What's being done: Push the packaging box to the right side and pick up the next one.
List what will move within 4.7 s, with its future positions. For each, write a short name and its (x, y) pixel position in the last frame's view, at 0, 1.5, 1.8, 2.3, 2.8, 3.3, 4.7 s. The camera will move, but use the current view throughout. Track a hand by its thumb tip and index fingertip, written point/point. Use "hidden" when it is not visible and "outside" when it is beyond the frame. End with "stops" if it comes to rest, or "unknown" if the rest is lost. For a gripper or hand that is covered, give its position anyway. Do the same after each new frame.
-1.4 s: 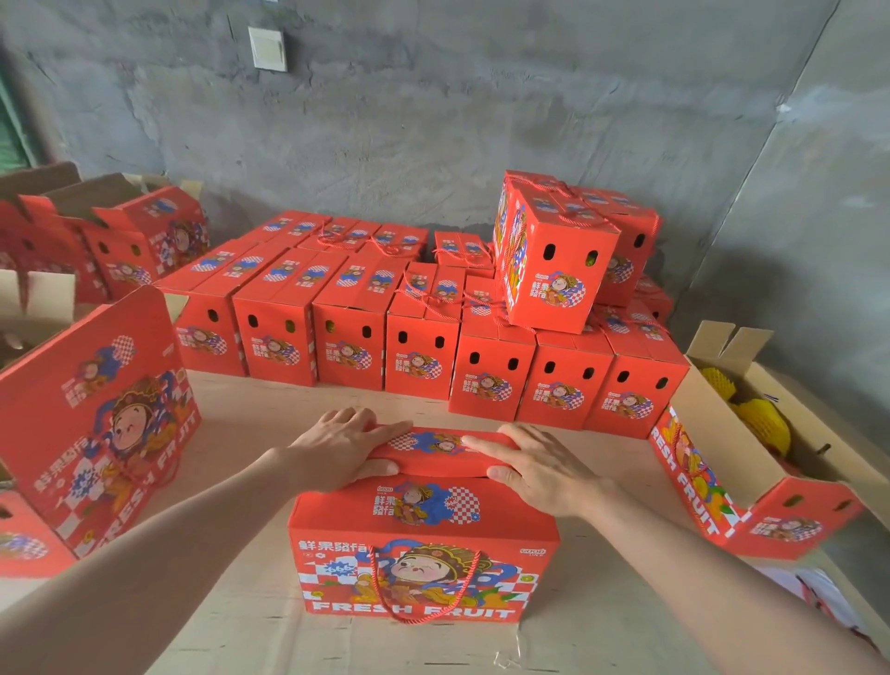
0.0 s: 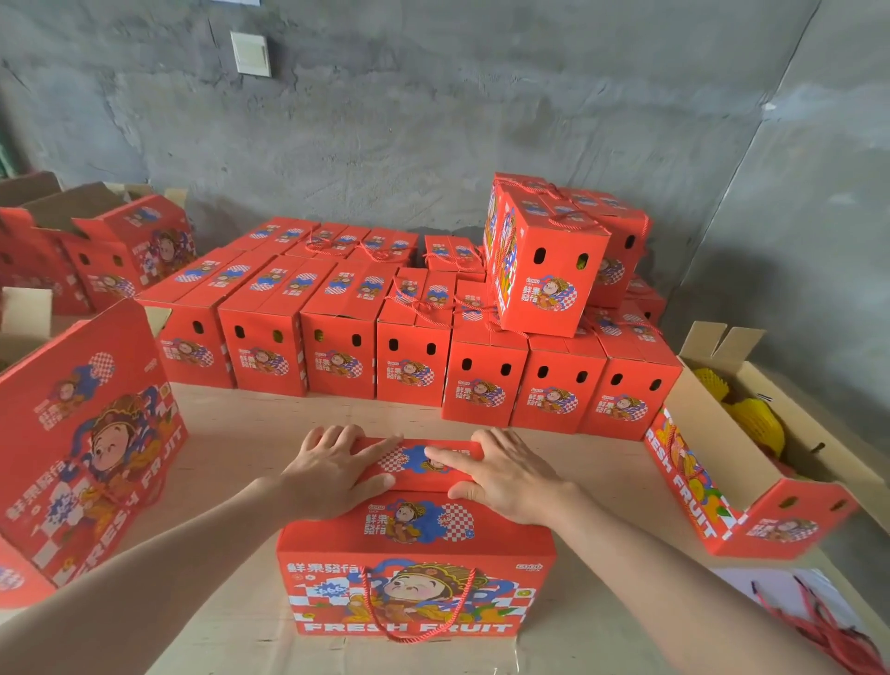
red fruit gift box with rope handles: (414, 543) (411, 532) (405, 508) (419, 521) (423, 521) (424, 540) (474, 277)
left hand: (389, 471)/(400, 425) (448, 524)/(432, 460) (416, 464)/(431, 430) (438, 473)/(433, 433) (367, 504)/(389, 534) (424, 406)/(428, 424) (449, 279)/(433, 261)
right hand: (449, 485)/(430, 443) (469, 503)/(461, 449) (455, 472)/(458, 435) (434, 516)/(466, 462) (466, 483)/(463, 495) (412, 448)/(393, 458) (459, 235)/(480, 201)

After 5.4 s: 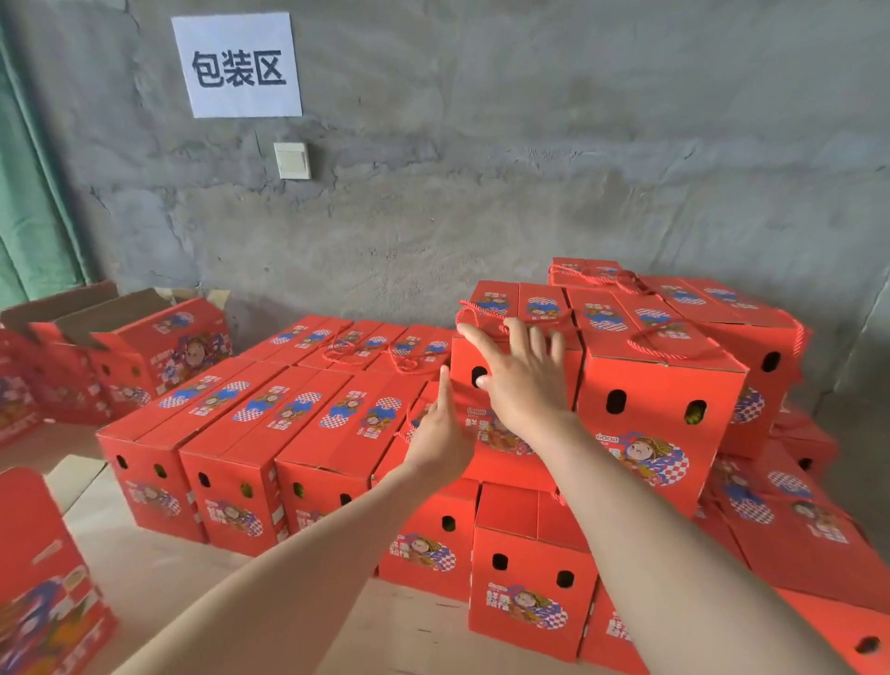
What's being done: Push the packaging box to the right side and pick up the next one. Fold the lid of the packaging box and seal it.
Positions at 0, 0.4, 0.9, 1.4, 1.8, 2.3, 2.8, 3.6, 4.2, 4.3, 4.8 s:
red fruit gift box with rope handles: (42, 585) (42, 585) (54, 668) (119, 636) outside outside outside outside outside outside outside
left hand: (465, 423)/(441, 360) (303, 462)/(303, 443) outside outside outside outside outside outside outside outside outside
right hand: (479, 369)/(464, 315) (401, 419)/(415, 347) outside outside outside outside outside outside unknown

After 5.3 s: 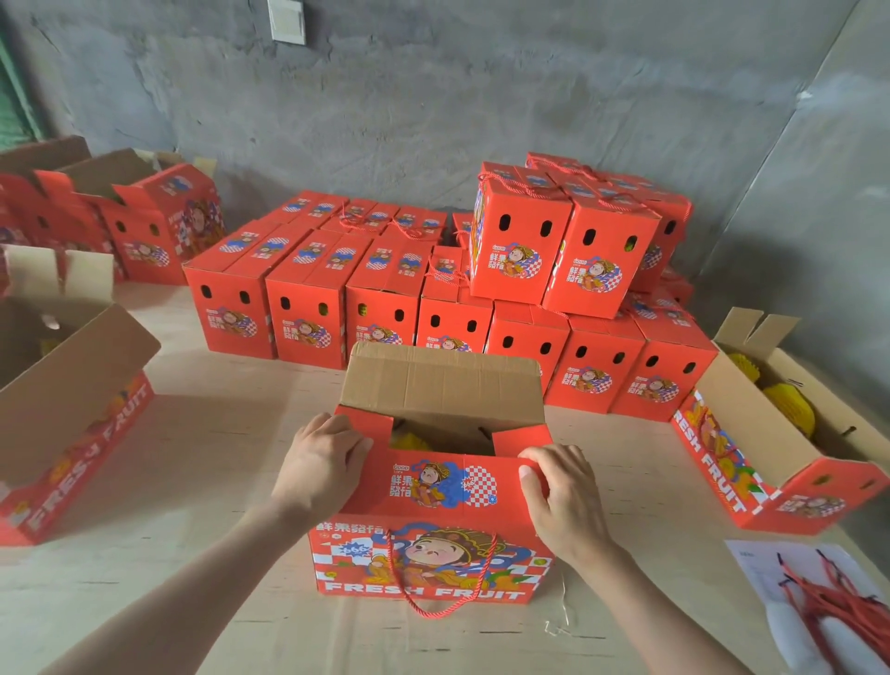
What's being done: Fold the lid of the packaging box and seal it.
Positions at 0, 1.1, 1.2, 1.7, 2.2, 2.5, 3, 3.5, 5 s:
red fruit gift box with rope handles: (434, 498) (434, 504) (434, 502) (432, 515) (437, 512) (439, 509) (439, 511) (440, 507) (474, 501)
left hand: (362, 438)/(351, 459) (365, 432)/(364, 384) (365, 407)/(335, 371) (375, 384)/(373, 413) (393, 456)/(385, 401) (393, 454)/(399, 399) (393, 452)/(399, 401) (399, 452)/(404, 396) (387, 458)/(405, 490)
right hand: (526, 463)/(523, 463) (486, 474)/(478, 451) (484, 473)/(476, 452) (503, 482)/(501, 470) (494, 458)/(484, 413) (498, 460)/(479, 416) (497, 460)/(479, 417) (491, 468)/(469, 425) (534, 478)/(515, 496)

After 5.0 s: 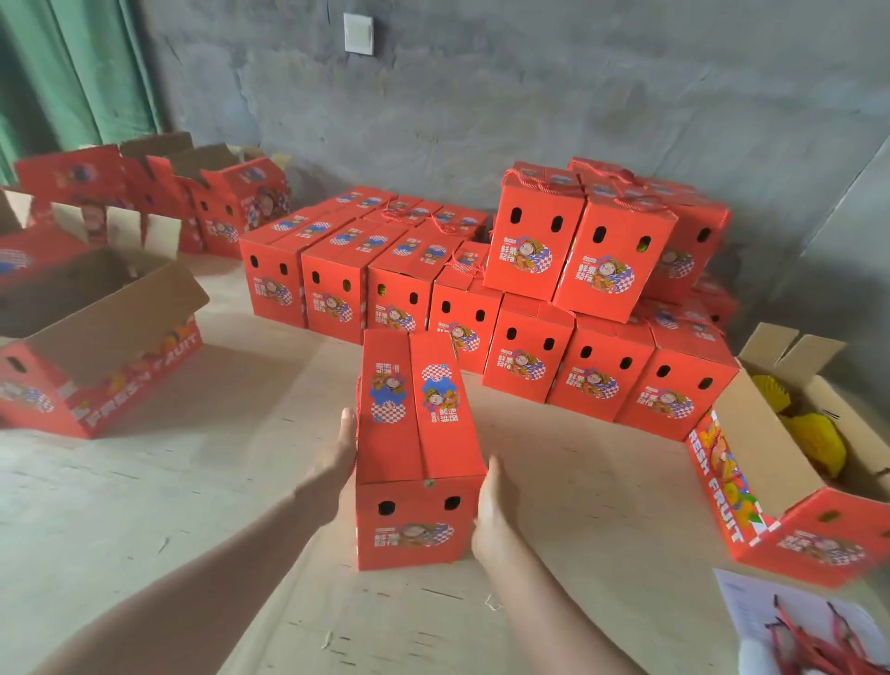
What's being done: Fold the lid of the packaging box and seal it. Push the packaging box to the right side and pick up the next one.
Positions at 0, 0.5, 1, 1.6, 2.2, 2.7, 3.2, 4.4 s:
red fruit gift box with rope handles: (414, 452) (417, 456) (406, 443) (377, 246) (452, 219) (466, 225) (461, 220) (461, 220)
red fruit gift box with rope handles: (95, 341) (95, 341) (95, 341) (95, 341) (95, 341) (95, 341) (62, 279) (229, 368)
left hand: (352, 406)/(373, 444) (383, 346)/(412, 329) (400, 442)/(377, 375) (343, 167)/(336, 138) (419, 208)/(427, 166) (424, 215)/(428, 205) (109, 247)/(89, 240) (184, 336)/(178, 306)
right hand: (489, 451)/(470, 466) (444, 360)/(426, 363) (402, 296)/(389, 296) (401, 20)/(381, 8) (447, 122)/(451, 136) (437, 195)/(432, 165) (393, 226)/(386, 197) (263, 399)/(298, 403)

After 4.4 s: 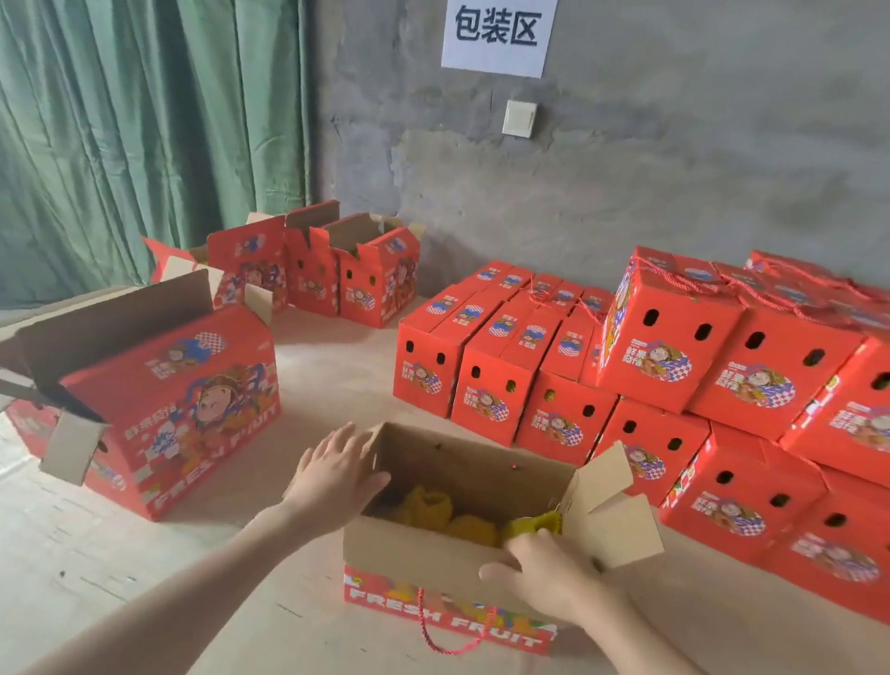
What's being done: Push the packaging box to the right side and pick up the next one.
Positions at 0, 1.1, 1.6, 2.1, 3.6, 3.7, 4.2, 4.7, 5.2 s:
red fruit gift box with rope handles: (466, 543) outside outside outside outside outside outside outside outside
left hand: (384, 465)/(373, 422) (409, 616)/(425, 594) (582, 575)/(601, 563) (561, 605)/(583, 562) (523, 562)/(561, 575) (534, 558)/(558, 537) (560, 604)/(559, 566) outside/(624, 601) outside/(641, 614)
right hand: (477, 568)/(521, 582) outside outside outside outside outside outside outside outside/(718, 660)

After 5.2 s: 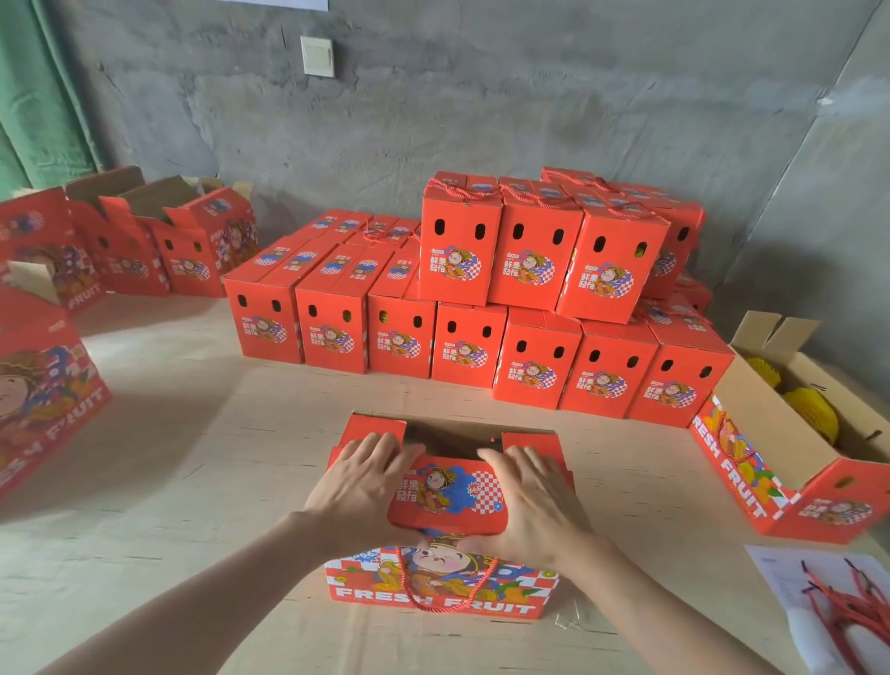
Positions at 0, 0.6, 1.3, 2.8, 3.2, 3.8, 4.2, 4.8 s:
left hand: (434, 535)/(424, 439) (429, 546)/(415, 453) (416, 394)/(417, 411) (391, 462)/(371, 418) (427, 481)/(419, 413) (429, 483)/(425, 414) (426, 458)/(429, 411) (408, 464)/(425, 416)
right hand: (453, 546)/(480, 453) (453, 538)/(470, 452) (472, 481)/(470, 453) (529, 472)/(533, 471) (499, 478)/(493, 418) (509, 481)/(497, 423) (494, 462)/(486, 419) (499, 467)/(478, 424)

